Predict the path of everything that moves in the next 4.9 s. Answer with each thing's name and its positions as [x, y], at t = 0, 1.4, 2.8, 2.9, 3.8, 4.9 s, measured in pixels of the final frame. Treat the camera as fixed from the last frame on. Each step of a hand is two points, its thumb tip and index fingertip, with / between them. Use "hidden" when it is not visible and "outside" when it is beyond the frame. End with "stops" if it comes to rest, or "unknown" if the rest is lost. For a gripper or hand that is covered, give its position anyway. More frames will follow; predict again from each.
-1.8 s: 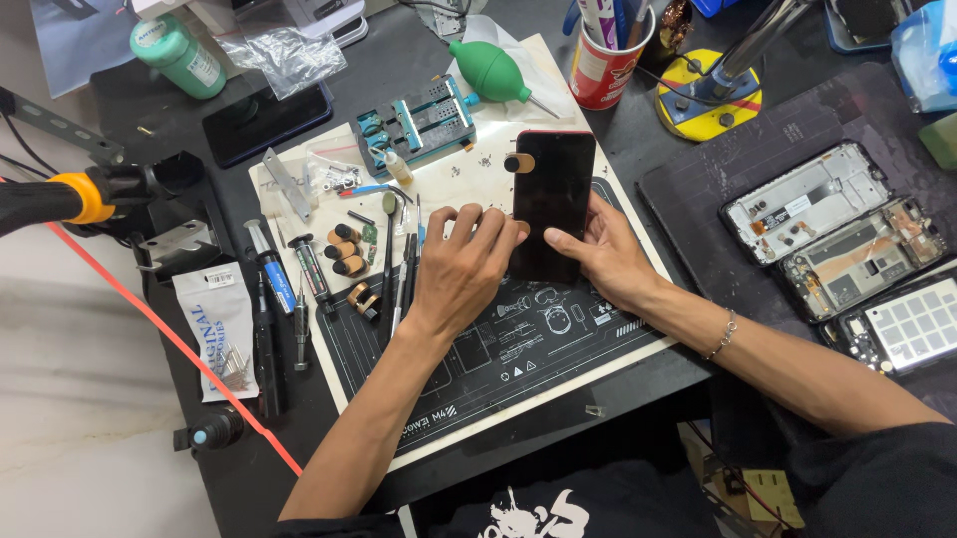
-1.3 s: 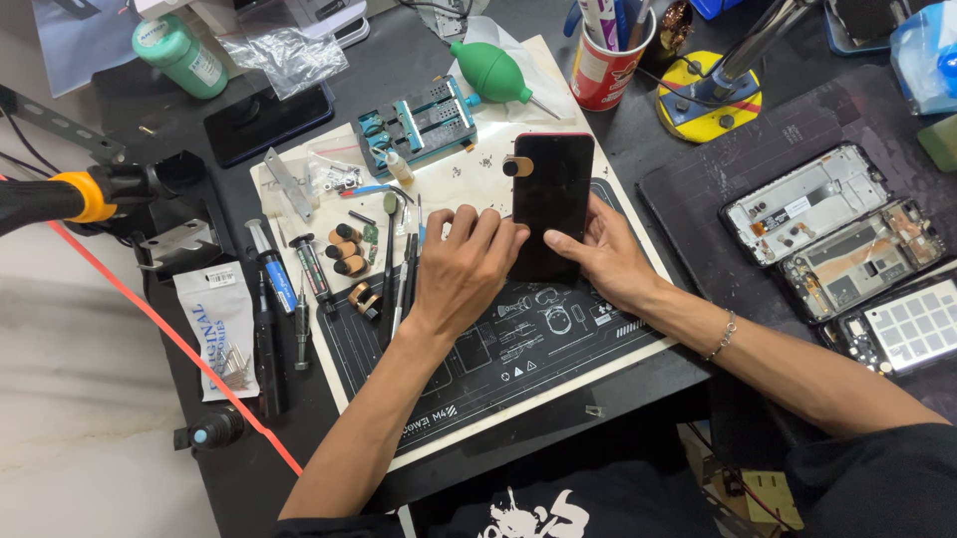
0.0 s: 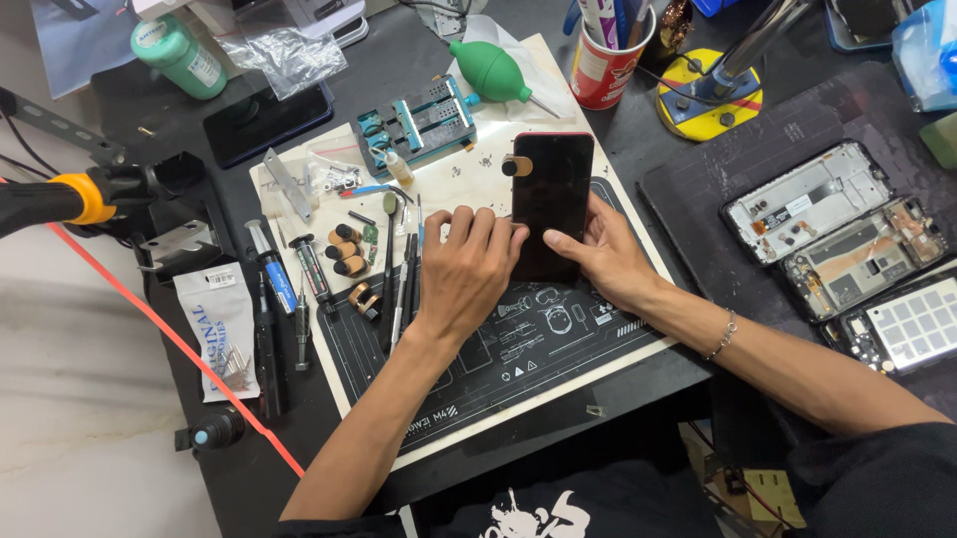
left hand: [523, 225]/[501, 235] [521, 228]/[499, 237] [520, 228]/[499, 234] [523, 229]/[500, 232] [523, 230]/[504, 231] [524, 249]/[510, 225]

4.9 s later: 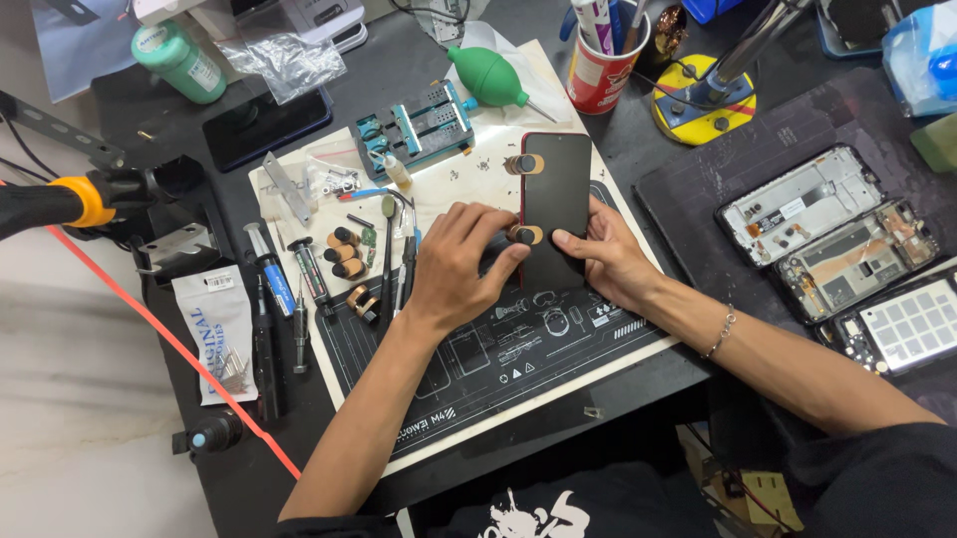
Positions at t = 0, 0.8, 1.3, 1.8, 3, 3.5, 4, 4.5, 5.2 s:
red smartphone with black screen: [555, 209] [574, 250] [563, 262] [561, 262] [591, 238] [588, 242] [586, 241] [572, 235] [571, 214]
copper screw clamp with black knob: [525, 164] [547, 203] [524, 225] [520, 227] [564, 193] [559, 197] [555, 194] [546, 184] [543, 162]
copper screw clamp with black knob: [526, 235] [589, 268] [576, 277] [575, 277] [620, 248] [614, 254] [606, 256] [583, 251] [557, 232]
left hand: [522, 249]/[508, 225] [543, 259]/[541, 228] [543, 260]/[550, 236] [544, 260]/[547, 239] [561, 272]/[579, 240] [556, 272]/[580, 236] [551, 275]/[573, 239] [550, 262]/[557, 226] [539, 242]/[528, 208]
right hand: [557, 237]/[544, 202] [593, 237]/[544, 232] [582, 247]/[520, 235] [579, 247]/[530, 244] [584, 209]/[543, 243] [584, 209]/[541, 244] [586, 204]/[550, 243] [578, 201]/[549, 217] [581, 193]/[551, 180]

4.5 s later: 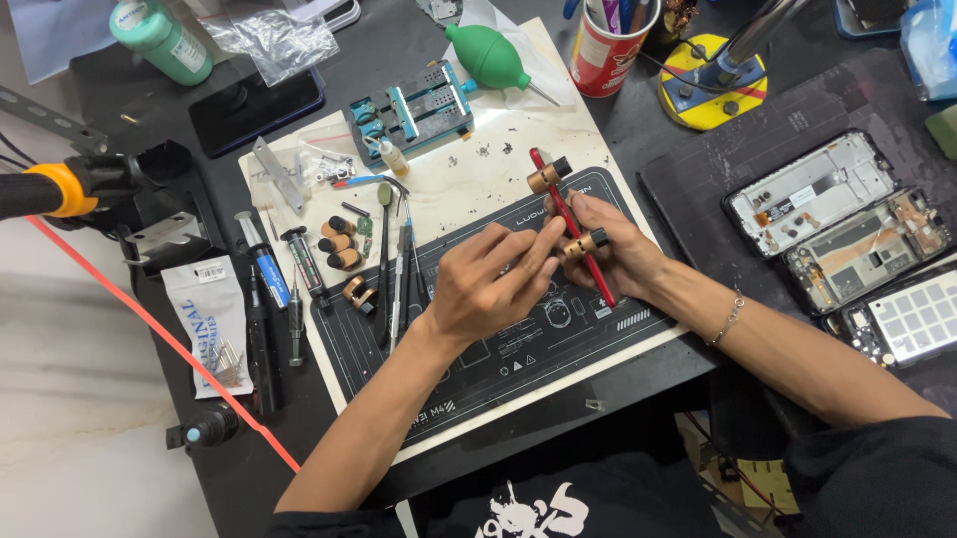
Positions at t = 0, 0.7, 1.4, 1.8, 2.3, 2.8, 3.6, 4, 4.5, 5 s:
red smartphone with black screen: [574, 227] [573, 206] [569, 174] [565, 177] [550, 194] [545, 203] [554, 192] [558, 185] stops
copper screw clamp with black knob: [547, 175] [544, 153] [554, 115] [548, 119] [523, 144] [514, 154] [531, 136] [537, 130] stops
copper screw clamp with black knob: [585, 244] [559, 224] [525, 181] [523, 187] [513, 213] [511, 223] [516, 205] [517, 199] stops
copper screw clamp with black knob: [338, 227] [338, 227] [338, 227] [338, 227] [338, 230] [338, 232] [431, 222] [482, 235] [480, 229] [492, 231]
left hand: [552, 256]/[559, 219] [540, 235]/[529, 200] [510, 216]/[497, 229] [512, 223]/[497, 233] [420, 241]/[395, 249] [349, 231]/[342, 221] [437, 195]/[426, 203] [490, 208]/[467, 221] [506, 214]/[475, 229] [519, 231]/[488, 232]
right hand: [580, 192]/[551, 209] [583, 184]/[552, 171] [557, 224]/[584, 145] [555, 222]/[574, 153] [552, 239]/[558, 169] [551, 246]/[550, 176] [556, 235]/[561, 164] [556, 233]/[573, 152] [554, 231]/[573, 146] [555, 229]/[581, 143]

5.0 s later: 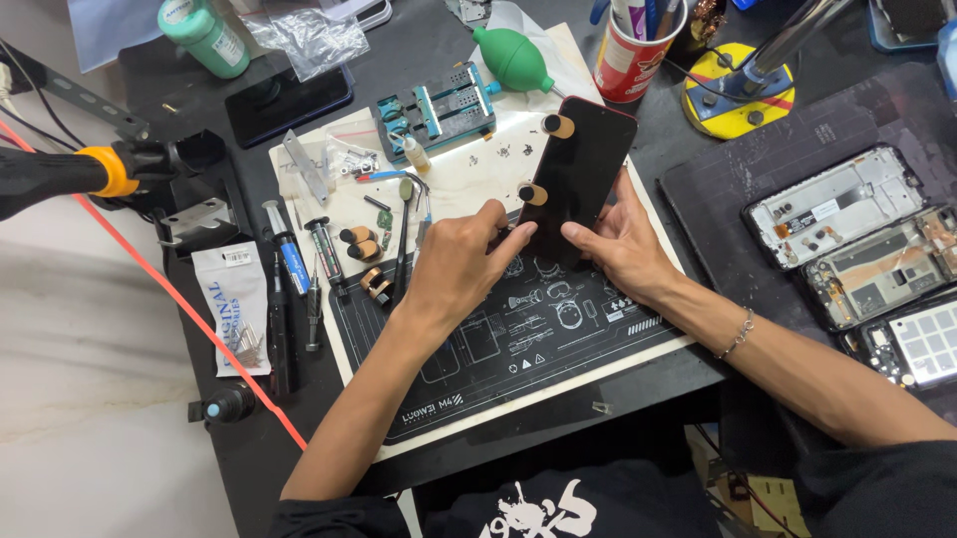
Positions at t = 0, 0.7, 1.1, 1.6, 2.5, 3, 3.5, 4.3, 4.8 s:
copper screw clamp with black knob: [505, 229] [522, 233] [522, 233] [521, 234] [520, 236] stops
left hand: [531, 230]/[501, 230] [528, 233]/[510, 224] [530, 242]/[517, 220] [527, 235]/[498, 242] [526, 241]/[502, 230] [531, 242]/[509, 227] [525, 244]/[508, 222] [522, 249]/[507, 227] [529, 248]/[501, 235]

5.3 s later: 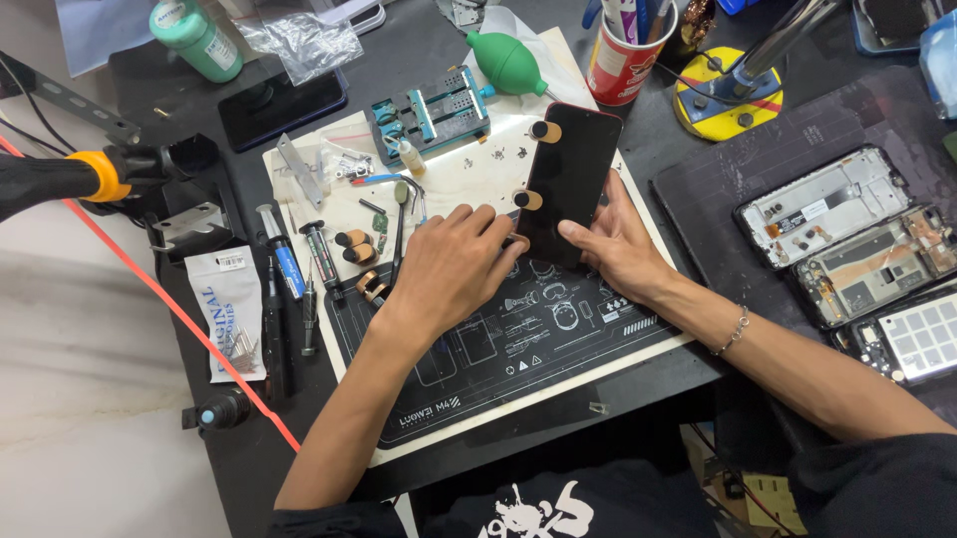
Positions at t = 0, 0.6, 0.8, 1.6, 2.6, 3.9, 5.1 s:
red smartphone with black screen: [568, 185] [567, 185] [568, 186] [566, 186] [567, 186] [563, 190] [552, 201]
copper screw clamp with black knob: [546, 131] [545, 131] [546, 131] [544, 132] [543, 132] [539, 136] [522, 152]
left hand: [521, 250]/[502, 235] [522, 252]/[498, 235] [521, 248]/[507, 227] [521, 248]/[505, 230] [516, 252]/[498, 236] [522, 250]/[502, 232] [523, 263]/[493, 253]
right hand: [562, 226]/[578, 157] [564, 226]/[581, 157] [563, 226]/[580, 155] [562, 226]/[579, 156] [565, 226]/[581, 159] [561, 228]/[578, 160] [558, 232]/[560, 173]

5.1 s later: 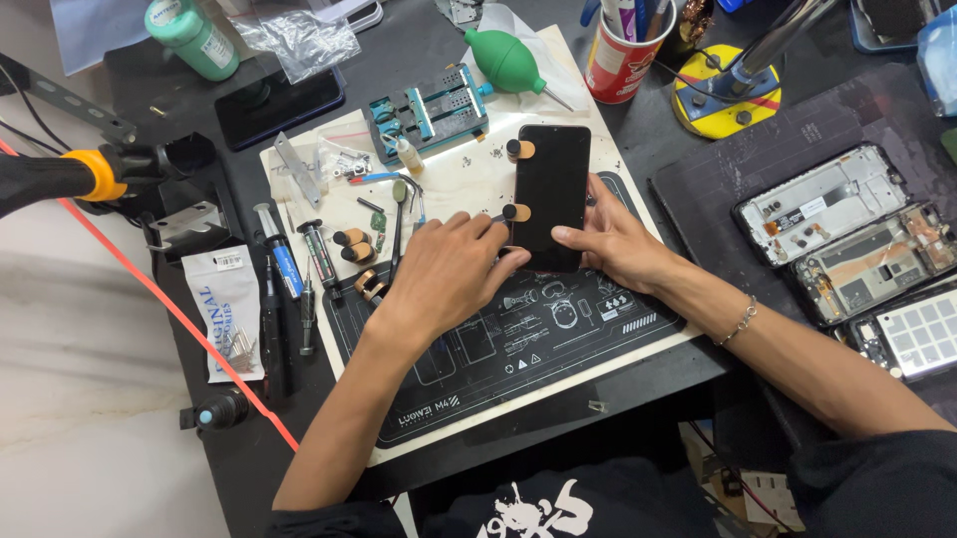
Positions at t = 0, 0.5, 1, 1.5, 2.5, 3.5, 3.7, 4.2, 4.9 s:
left hand: [523, 261]/[492, 251] [520, 258]/[494, 251] [519, 257]/[494, 250] [522, 257]/[498, 249] [520, 259]/[496, 250] [518, 261]/[497, 255] [494, 269]/[493, 248] [524, 251]/[495, 255] [521, 252]/[494, 252]

